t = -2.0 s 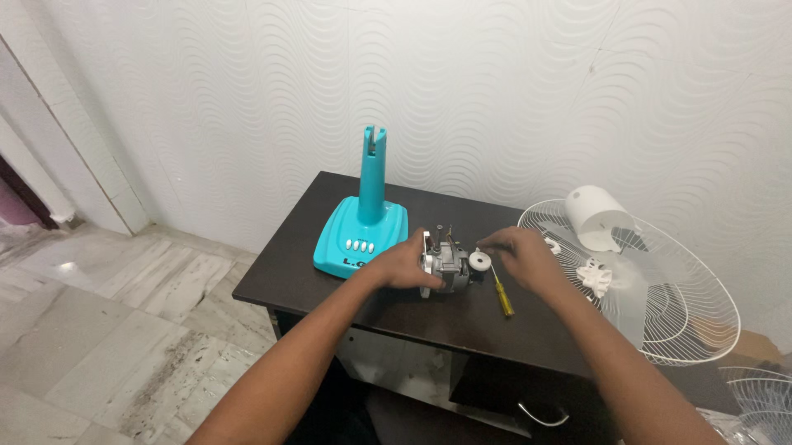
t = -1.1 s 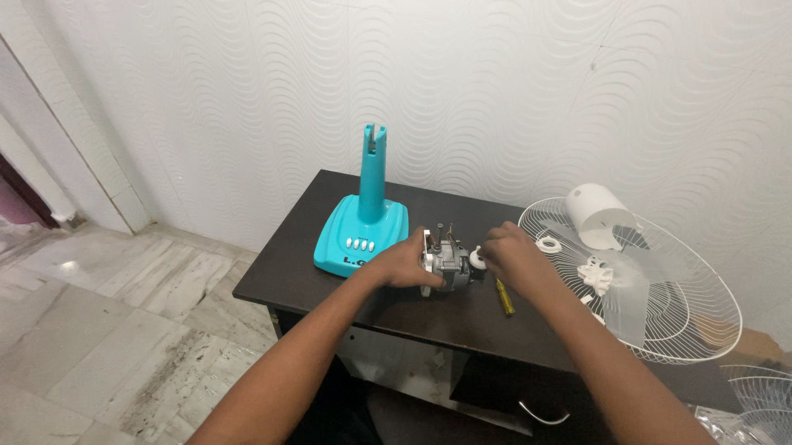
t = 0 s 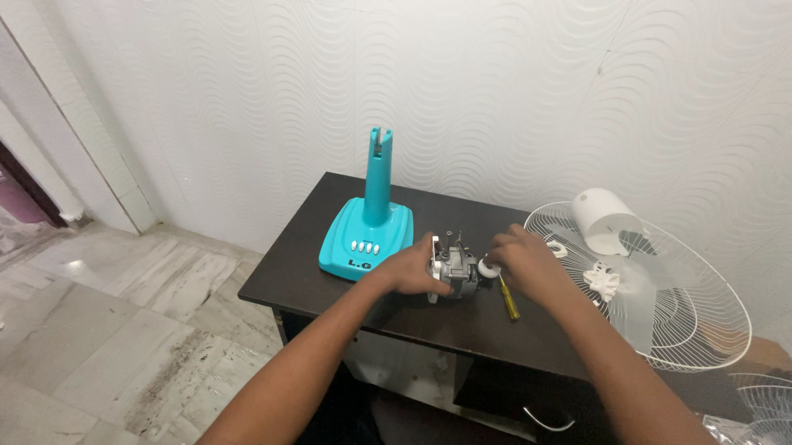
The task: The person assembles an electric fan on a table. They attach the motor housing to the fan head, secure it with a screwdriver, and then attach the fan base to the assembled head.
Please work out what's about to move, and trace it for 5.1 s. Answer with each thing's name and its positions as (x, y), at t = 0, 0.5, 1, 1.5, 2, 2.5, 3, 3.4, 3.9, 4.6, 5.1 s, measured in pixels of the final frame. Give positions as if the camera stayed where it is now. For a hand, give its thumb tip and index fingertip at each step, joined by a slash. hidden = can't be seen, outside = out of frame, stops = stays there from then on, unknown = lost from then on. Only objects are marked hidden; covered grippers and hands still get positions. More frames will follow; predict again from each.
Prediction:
yellow-handled screwdriver: (509, 299) (509, 299) (509, 299) (506, 292) (542, 226) (499, 235) stops
right hand: (502, 265)/(488, 260) (499, 264)/(492, 262) (512, 250)/(502, 221) (505, 304)/(514, 296) (535, 221)/(542, 222) (499, 233)/(496, 214) (497, 234)/(491, 215) (496, 234)/(490, 216) (489, 237)/(498, 209) (498, 224)/(499, 213) (496, 222)/(493, 209)

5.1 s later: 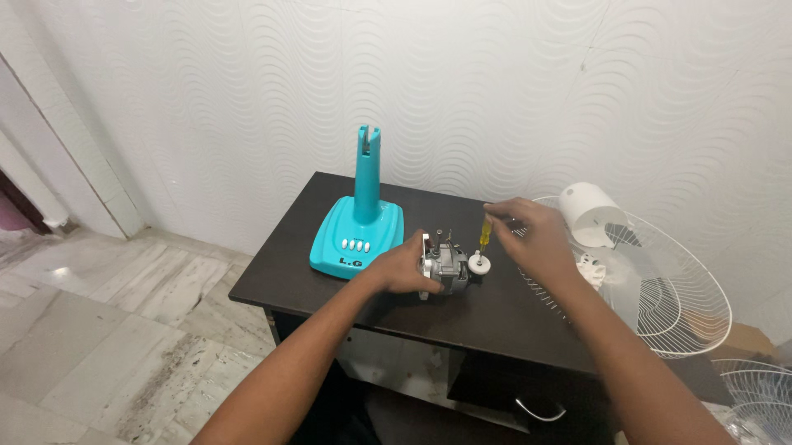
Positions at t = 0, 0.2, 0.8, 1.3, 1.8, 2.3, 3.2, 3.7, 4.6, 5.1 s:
grey metal fan motor with white end plate: (448, 266) (449, 265) (447, 266) (448, 265) (448, 266) (447, 264) (446, 265) (448, 263) (460, 286) (457, 282)
yellow-handled screwdriver: (485, 235) (486, 236) (486, 235) (488, 236) (490, 240) (494, 240) (489, 238) (491, 243) (506, 300) (503, 295)
left hand: (438, 291)/(428, 243) (438, 290)/(430, 242) (437, 291)/(428, 243) (438, 290)/(427, 244) (439, 291)/(430, 240) (437, 289)/(427, 241) (437, 288)/(427, 241) (438, 288)/(427, 241) (445, 311)/(444, 254) (443, 314)/(442, 244)
right hand: (488, 218)/(485, 205) (485, 224)/(489, 213) (484, 218)/(486, 207) (489, 222)/(493, 214) (483, 230)/(508, 224) (484, 234)/(513, 228) (495, 238)/(493, 230) (489, 249)/(498, 235) (507, 311)/(522, 314) (516, 310)/(511, 296)

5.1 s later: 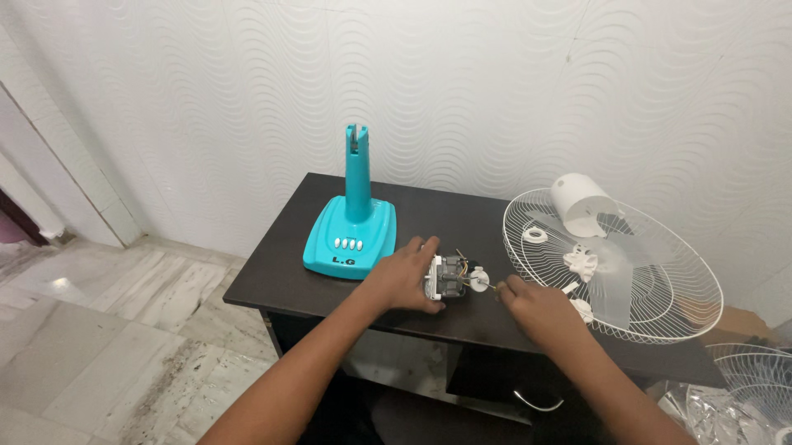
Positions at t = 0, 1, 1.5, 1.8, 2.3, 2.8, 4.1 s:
yellow-handled screwdriver: (497, 288) (501, 289) (495, 295) (494, 297) (494, 302) (521, 312) (475, 249)
left hand: (438, 309)/(435, 240) (434, 309)/(441, 244) (428, 314)/(447, 253) (431, 315)/(446, 255) (429, 314)/(445, 253) (433, 311)/(443, 271) (437, 318)/(429, 277)
right hand: (510, 303)/(505, 289) (491, 287)/(498, 290) (494, 296)/(500, 301) (495, 304)/(495, 294) (491, 299)/(488, 293) (510, 303)/(511, 301) (469, 240)/(463, 246)

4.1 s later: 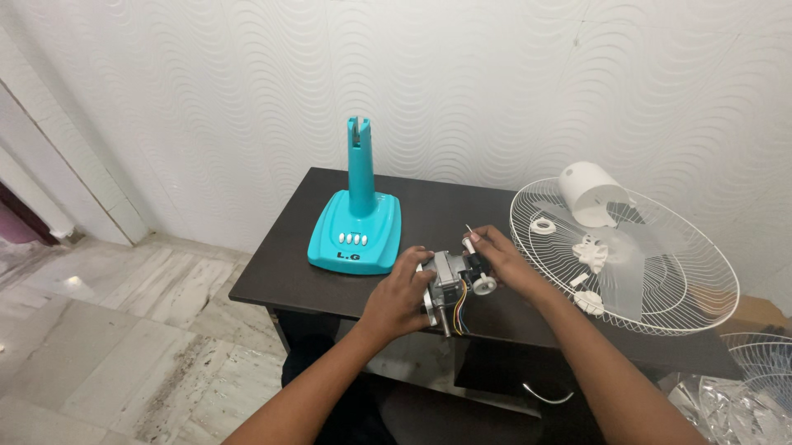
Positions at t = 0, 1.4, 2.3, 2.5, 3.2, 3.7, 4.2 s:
grey metal fan motor with white end plate: (449, 278) (453, 276) (455, 259) (455, 259) (441, 252) (417, 234) (422, 238)
yellow-handled screwdriver: (480, 244) (509, 267) (517, 261) (518, 261) (528, 249) (498, 267) (496, 260)
left hand: (442, 315)/(434, 274) (453, 312)/(438, 247) (446, 290)/(437, 245) (449, 290)/(437, 244) (449, 288)/(419, 232) (435, 264)/(378, 212) (439, 271)/(387, 214)
right hand: (474, 235)/(468, 241) (484, 272)/(482, 260) (484, 280)/(482, 233) (484, 280)/(484, 234) (504, 248)/(512, 217) (498, 276)/(501, 262) (490, 273)/(495, 261)

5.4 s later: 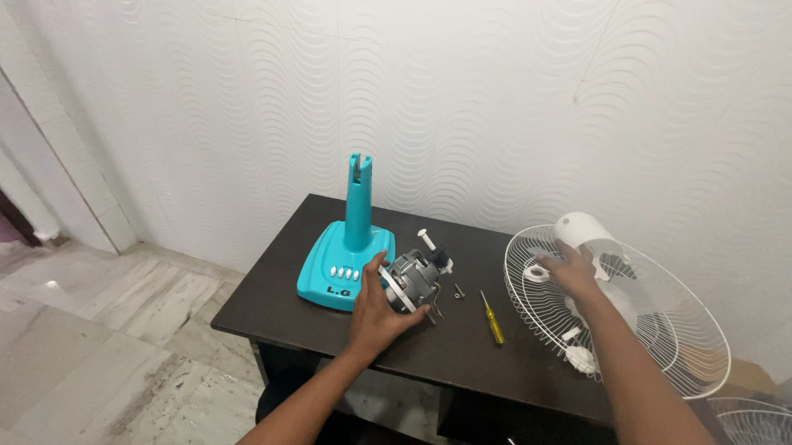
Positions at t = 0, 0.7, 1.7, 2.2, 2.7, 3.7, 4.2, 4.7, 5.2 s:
grey metal fan motor with white end plate: (411, 277) (420, 283) (427, 306) (427, 307) (427, 314) (417, 298) (416, 299) (481, 273) (516, 278)
white plastic motor housing: (587, 239) (561, 238) (523, 277) (506, 275) (420, 259) (344, 248) (339, 252) (350, 262) (407, 291)
left hand: (429, 309)/(385, 251) (441, 325)/(397, 274) (424, 303)/(404, 286) (408, 291)/(392, 274) (427, 302)/(377, 228) (359, 281)/(304, 242) (354, 282)/(302, 244) (353, 292)/(323, 250) (391, 314)/(378, 267)
right hand: (540, 254)/(558, 242) (538, 280)/(558, 250) (532, 320)/(537, 296) (537, 311)/(536, 302) (464, 298)/(457, 290) (387, 330)/(441, 276) (398, 325)/(439, 276) (486, 299)/(510, 257) (536, 301)/(543, 242)

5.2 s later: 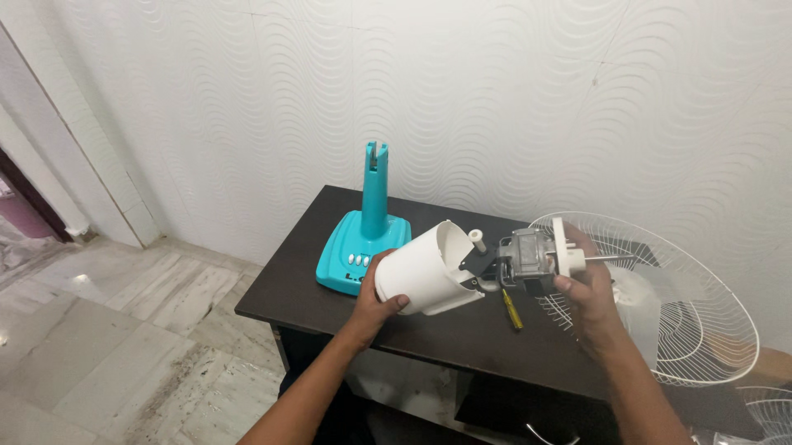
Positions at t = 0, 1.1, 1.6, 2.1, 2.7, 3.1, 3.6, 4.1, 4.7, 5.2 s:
grey metal fan motor with white end plate: (535, 260) (476, 285) (470, 281) (474, 283) (464, 281) (458, 275) (462, 271) (453, 275) (465, 285) (471, 282)
white plastic motor housing: (427, 272) (444, 302) (435, 301) (444, 301) (442, 302) (438, 302) (443, 300) (437, 296) (443, 301) (445, 300)
left hand: (410, 297)/(397, 253) (453, 347)/(433, 270) (441, 343)/(433, 274) (455, 341)/(435, 273) (458, 338)/(431, 274) (452, 338)/(427, 277) (454, 340)/(429, 276) (463, 330)/(439, 258) (462, 333)/(451, 265) (464, 335)/(452, 262)
right hand: (555, 282)/(561, 226) (466, 314)/(478, 243) (454, 304)/(468, 245) (499, 241)/(469, 251) (470, 249)/(467, 243) (446, 305)/(457, 239) (451, 299)/(465, 234) (437, 308)/(461, 242) (443, 317)/(457, 259) (448, 311)/(464, 256)

